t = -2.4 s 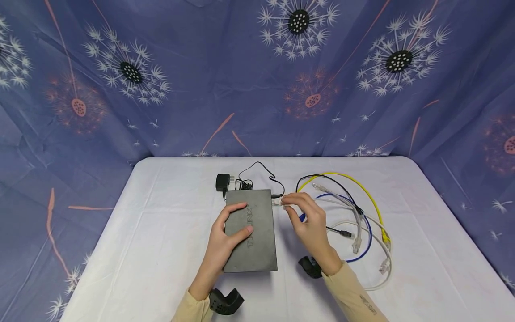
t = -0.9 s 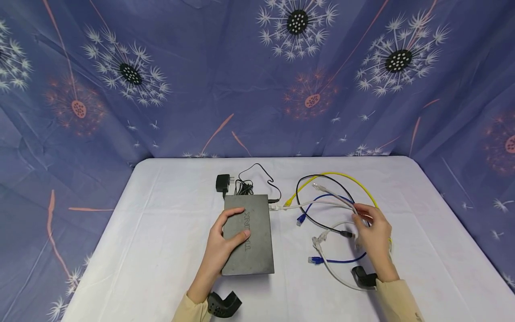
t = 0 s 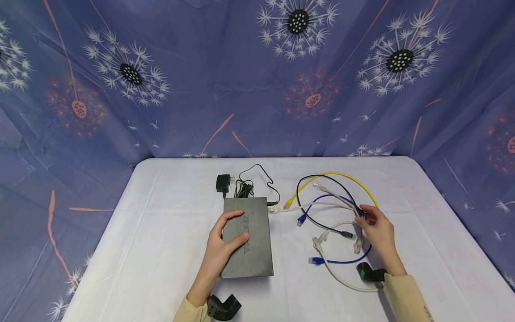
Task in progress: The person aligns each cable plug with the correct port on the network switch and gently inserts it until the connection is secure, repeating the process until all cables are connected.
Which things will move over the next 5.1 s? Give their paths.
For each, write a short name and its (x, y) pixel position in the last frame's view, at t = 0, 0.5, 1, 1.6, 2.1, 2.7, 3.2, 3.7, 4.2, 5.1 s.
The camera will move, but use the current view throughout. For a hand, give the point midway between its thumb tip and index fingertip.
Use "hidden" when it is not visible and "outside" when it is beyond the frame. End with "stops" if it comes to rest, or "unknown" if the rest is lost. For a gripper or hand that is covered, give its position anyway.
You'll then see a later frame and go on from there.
black ethernet cable: (299, 182) (299, 183) (299, 183) (300, 182) (314, 181) (319, 185) (318, 190) stops
right hand: (365, 212) (364, 213) (356, 213) (347, 210) (335, 212) (312, 213) (297, 215) (290, 216) stops

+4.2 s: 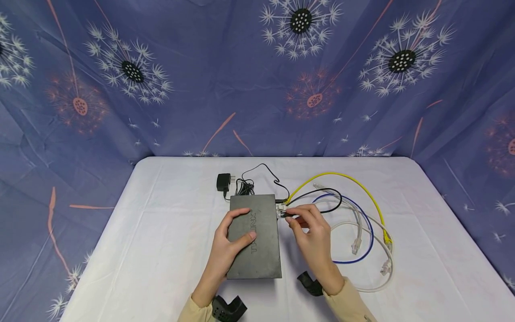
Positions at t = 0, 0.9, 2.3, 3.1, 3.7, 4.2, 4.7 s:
right hand: (290, 215) (290, 218) (288, 215) (334, 215) (359, 222) (365, 230) (363, 236)

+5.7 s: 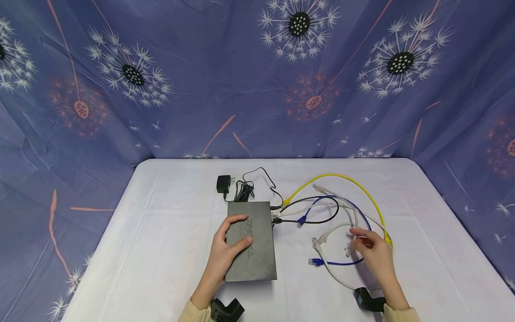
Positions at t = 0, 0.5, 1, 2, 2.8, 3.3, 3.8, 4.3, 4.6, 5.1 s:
short gray ethernet cable: (351, 205) (351, 202) (363, 193) (352, 186) (325, 199) (309, 209) (305, 211) (307, 210) (307, 208) (325, 194)
right hand: (358, 237) (358, 230) (367, 223) (350, 214) (316, 225) (303, 230) (294, 232) (292, 235) (293, 234) (302, 227)

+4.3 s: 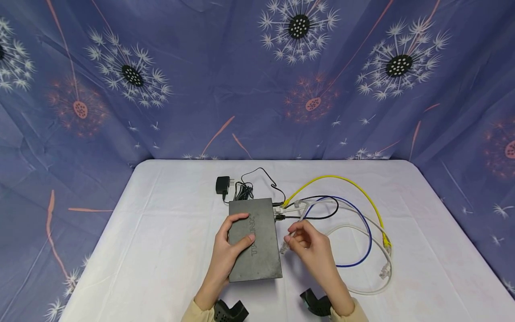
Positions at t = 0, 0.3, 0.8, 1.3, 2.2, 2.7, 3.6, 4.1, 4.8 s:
short gray ethernet cable: (306, 211) (307, 210) (325, 196) (344, 202) (346, 203) (347, 207) (343, 202) (339, 197) (324, 197)
right hand: (291, 236) (292, 235) (302, 228) (302, 228) (303, 231) (301, 231) (297, 231) (298, 223) (321, 221)

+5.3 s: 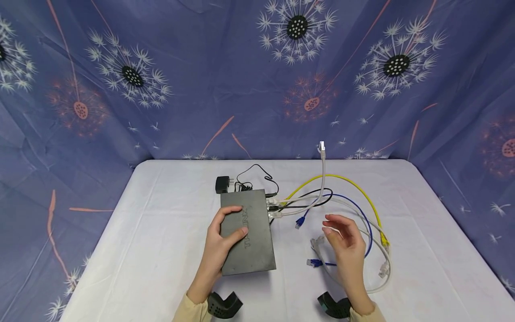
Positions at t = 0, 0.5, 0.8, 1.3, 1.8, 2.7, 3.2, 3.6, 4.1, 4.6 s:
white ethernet cable: (385, 283) (385, 283) (385, 283) (385, 283) (385, 282) (382, 267) (370, 253) (367, 251) (364, 248) (358, 247)
right hand: (333, 224) (337, 234) (335, 239) (327, 246) (323, 248) (326, 240) (322, 233) (315, 232) (308, 234) (303, 233)

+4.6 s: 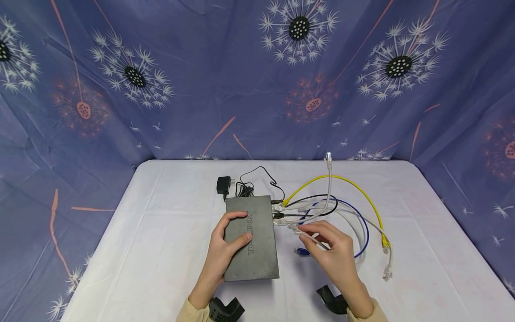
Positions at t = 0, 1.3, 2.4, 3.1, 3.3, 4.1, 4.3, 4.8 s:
white ethernet cable: (360, 248) (356, 250) (352, 252) stops
right hand: (304, 234) (296, 238) (293, 238) (294, 239) (293, 239) (290, 236) (290, 236) (302, 233)

